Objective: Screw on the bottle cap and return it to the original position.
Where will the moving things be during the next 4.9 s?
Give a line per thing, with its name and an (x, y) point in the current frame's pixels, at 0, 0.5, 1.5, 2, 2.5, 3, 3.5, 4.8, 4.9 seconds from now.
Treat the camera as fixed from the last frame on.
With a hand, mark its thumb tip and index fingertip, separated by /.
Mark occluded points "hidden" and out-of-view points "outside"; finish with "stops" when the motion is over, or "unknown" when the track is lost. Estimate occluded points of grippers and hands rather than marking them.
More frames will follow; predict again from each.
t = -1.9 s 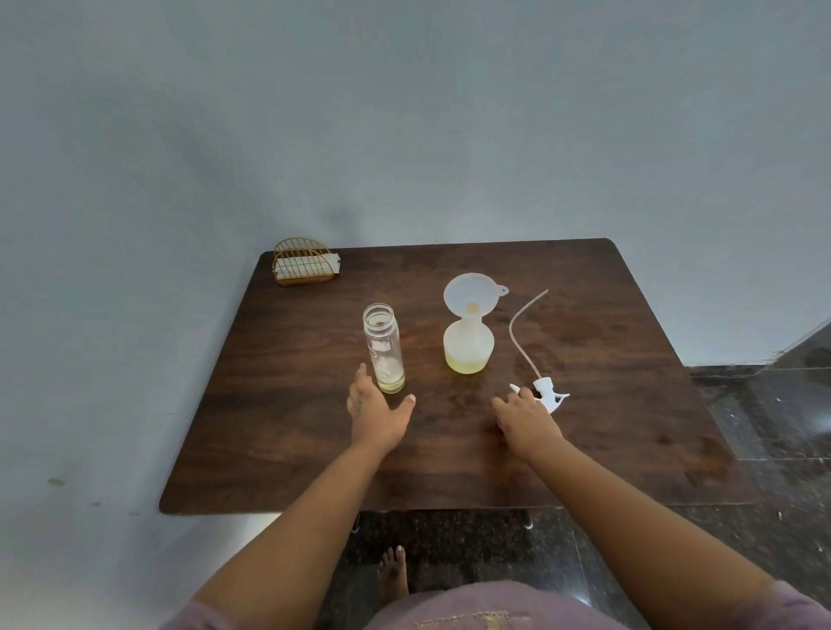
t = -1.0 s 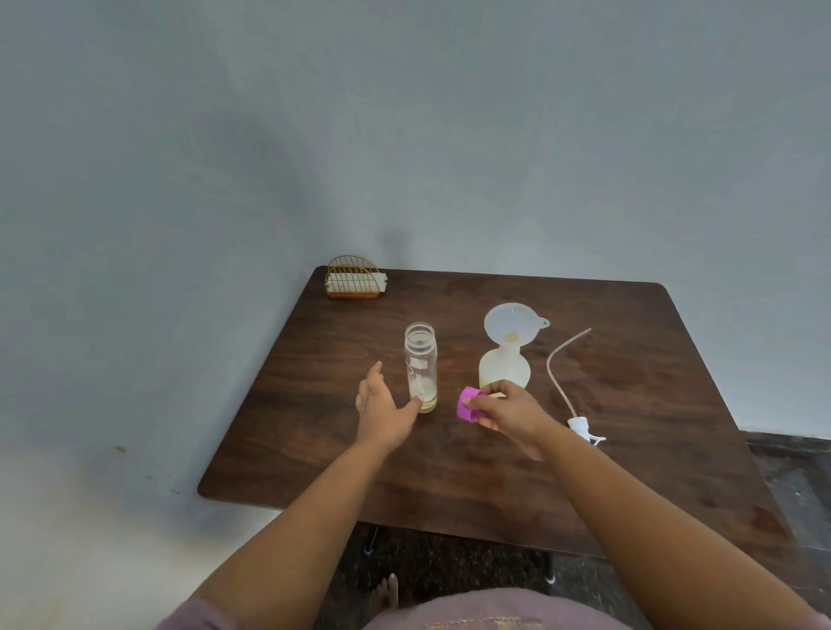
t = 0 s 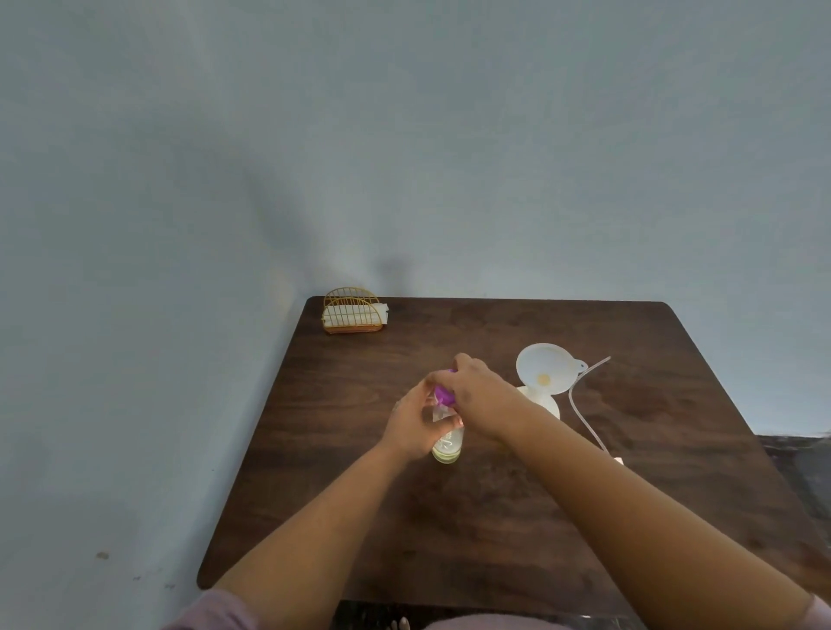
purple bottle cap: (445, 390) (447, 386) (451, 387) (451, 384) (447, 386) hidden hidden (417, 241) (415, 240)
tall clear bottle: (447, 427) (448, 426) (450, 426) (448, 425) (448, 426) (447, 428) (448, 430) (417, 282) (415, 280)
left hand: (461, 419)/(451, 379) (458, 422)/(453, 379) (465, 417)/(459, 384) (460, 419)/(454, 388) (459, 420)/(454, 395) (456, 420)/(455, 392) (456, 418)/(457, 395) (428, 276)/(417, 259) (425, 274)/(415, 258)
right hand: (454, 405)/(426, 375) (436, 390)/(451, 378) (454, 399)/(440, 358) (450, 393)/(466, 372) (421, 379)/(472, 399) (441, 396)/(440, 377) (436, 379)/(449, 377) (418, 266)/(423, 237) (416, 263)/(423, 235)

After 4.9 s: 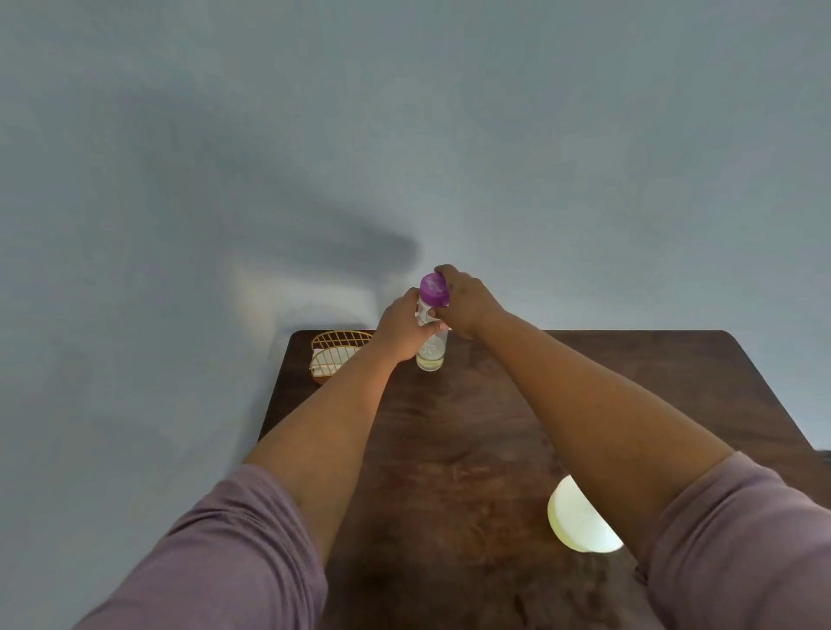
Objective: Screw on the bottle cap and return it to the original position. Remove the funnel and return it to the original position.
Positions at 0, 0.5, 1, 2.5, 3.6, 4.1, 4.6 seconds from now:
white plastic funnel: hidden hidden hidden (650, 463) (633, 462) (639, 455) (627, 465)
left hand: (444, 324)/(429, 299) (436, 331)/(419, 304) (444, 332)/(420, 290) (615, 474)/(606, 454) (605, 481)/(593, 459) (618, 473)/(603, 459) (609, 483)/(594, 471)
right hand: (433, 311)/(440, 270) (425, 317)/(430, 280) (430, 322)/(440, 273) (716, 465)/(697, 452) (704, 475)/(690, 458) (710, 465)/(692, 450) (686, 475)/(672, 462)

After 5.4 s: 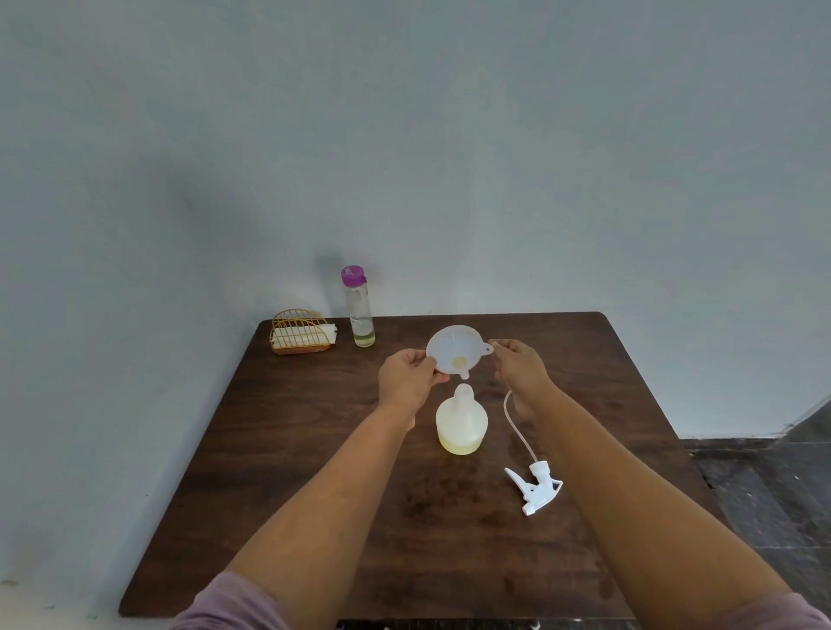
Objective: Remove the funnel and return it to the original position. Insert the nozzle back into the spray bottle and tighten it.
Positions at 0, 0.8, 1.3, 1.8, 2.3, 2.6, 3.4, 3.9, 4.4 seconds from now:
white plastic funnel: (457, 351) (415, 313) (410, 331) stops
white trigger nozzle with tube: (539, 490) (539, 490) (539, 490) (539, 490) (539, 490) (539, 490) (525, 501) (548, 367) (550, 340)
left hand: (429, 357)/(426, 352) (375, 317)/(373, 316) (379, 329)/(376, 326) (376, 334)/(373, 331) (424, 358)/(425, 348) (436, 393)/(439, 381) (435, 430)/(430, 415) (428, 382)/(422, 365) (452, 351)/(466, 352)
right hand: (493, 343)/(488, 344) (430, 300)/(431, 300) (418, 310)/(413, 310) (419, 314)/(420, 310) (495, 340)/(495, 334) (528, 437)/(548, 427) (514, 508)/(526, 477) (544, 354)/(530, 359) (549, 326)/(525, 340)

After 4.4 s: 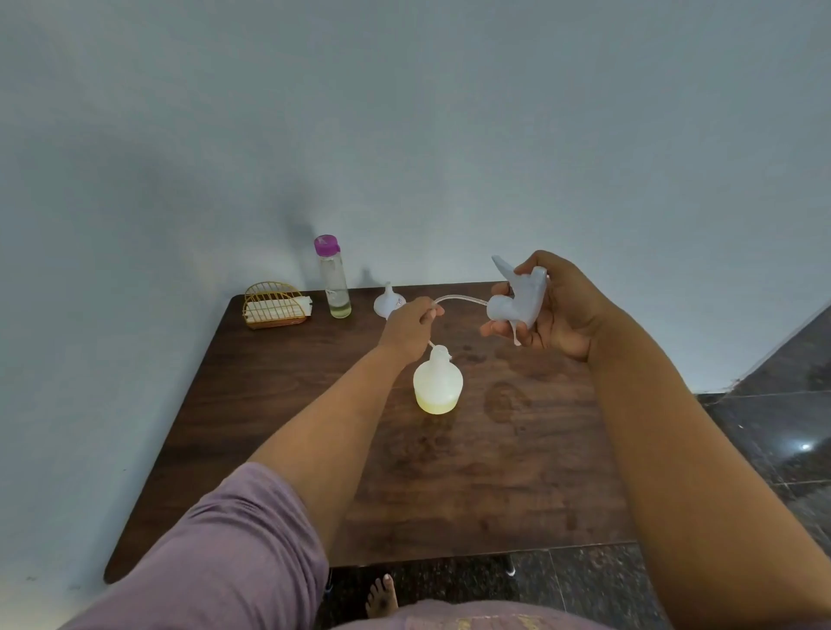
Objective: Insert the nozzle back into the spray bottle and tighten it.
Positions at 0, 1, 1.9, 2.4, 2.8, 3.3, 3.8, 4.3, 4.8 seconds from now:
white trigger nozzle with tube: (519, 296) (503, 293) (431, 337) (432, 331) (437, 339) (443, 340) stops
left hand: (428, 312)/(440, 314) (431, 330)/(442, 327) (443, 361)/(436, 353) (437, 372)/(437, 355) (438, 368)/(435, 353) (438, 368)/(442, 352) (435, 371)/(440, 351) stops
right hand: (518, 278)/(495, 294) (483, 276)/(484, 290) (439, 351)/(441, 345) (428, 346)/(439, 344) (433, 365)/(426, 335) (419, 360)/(442, 348) (421, 357)/(444, 350) (427, 356)/(444, 346) (425, 356)/(442, 362)

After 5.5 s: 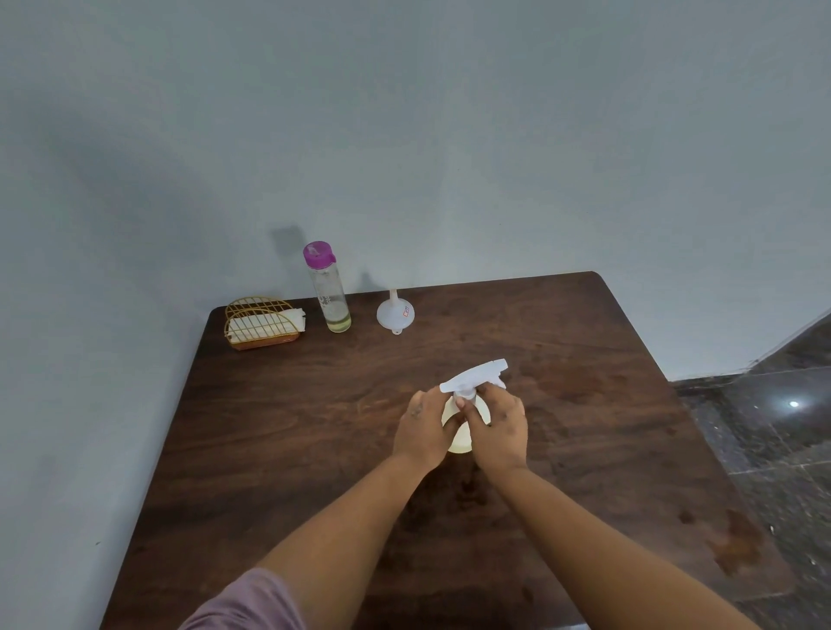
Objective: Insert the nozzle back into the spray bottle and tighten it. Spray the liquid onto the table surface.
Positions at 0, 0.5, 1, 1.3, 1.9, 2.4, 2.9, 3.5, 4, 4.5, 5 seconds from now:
white trigger nozzle with tube: (474, 378) (475, 379) (479, 384) (477, 390) (471, 409) (451, 458) (506, 444) (559, 464) (537, 506) (536, 409) (504, 318)
translucent spray bottle: (462, 427) (459, 428) (466, 432) (459, 443) (504, 505) (519, 549) (544, 552) (596, 584) (606, 616) (537, 499) (501, 397)
left hand: (457, 408)/(454, 391) (458, 408)/(454, 391) (465, 433)/(457, 406) (461, 453)/(452, 424) (535, 529)/(503, 471) (562, 567)/(514, 508) (576, 576)/(541, 508) (630, 610)/(591, 538) outside/(603, 578) (569, 537)/(529, 461) (506, 422)/(477, 367)
right hand: (460, 398)/(462, 395) (464, 397)/(461, 396) (450, 417)/(501, 375) (447, 412)/(492, 366) (441, 419)/(458, 423) (427, 476)/(459, 462) (480, 449)/(506, 442) (522, 462)/(557, 464) (498, 523)/(524, 492) (503, 467)/(532, 425) (486, 398)/(513, 363)

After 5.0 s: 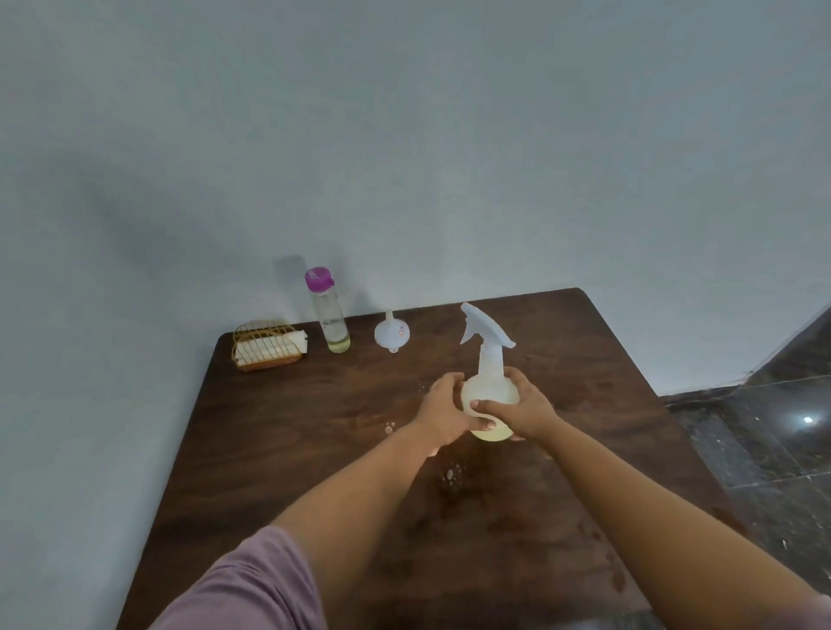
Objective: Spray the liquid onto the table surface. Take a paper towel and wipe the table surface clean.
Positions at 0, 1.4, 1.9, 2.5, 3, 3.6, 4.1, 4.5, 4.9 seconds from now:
white trigger nozzle with tube: (486, 327) (461, 272) (454, 265) stops
translucent spray bottle: (490, 403) (461, 316) stops
white paper towel: hidden hidden hidden hidden (272, 347) (272, 347) (272, 347) (266, 339) (249, 310)
left hand: (493, 424)/(465, 376) (462, 316)/(442, 295) (453, 318)/(442, 295) (343, 355)/(328, 344) (244, 368)/(229, 356) (244, 362)/(231, 346) (241, 361)/(229, 346) (236, 358)/(226, 346) (219, 319)/(224, 331)
right hand: (474, 402)/(499, 371) (458, 306)/(472, 292) (457, 314)/(470, 295) (378, 344)/(374, 341) (301, 333)/(298, 327) (295, 328)/(295, 326) (296, 327)/(295, 328) (282, 321)/(278, 318) (256, 284)/(251, 282)

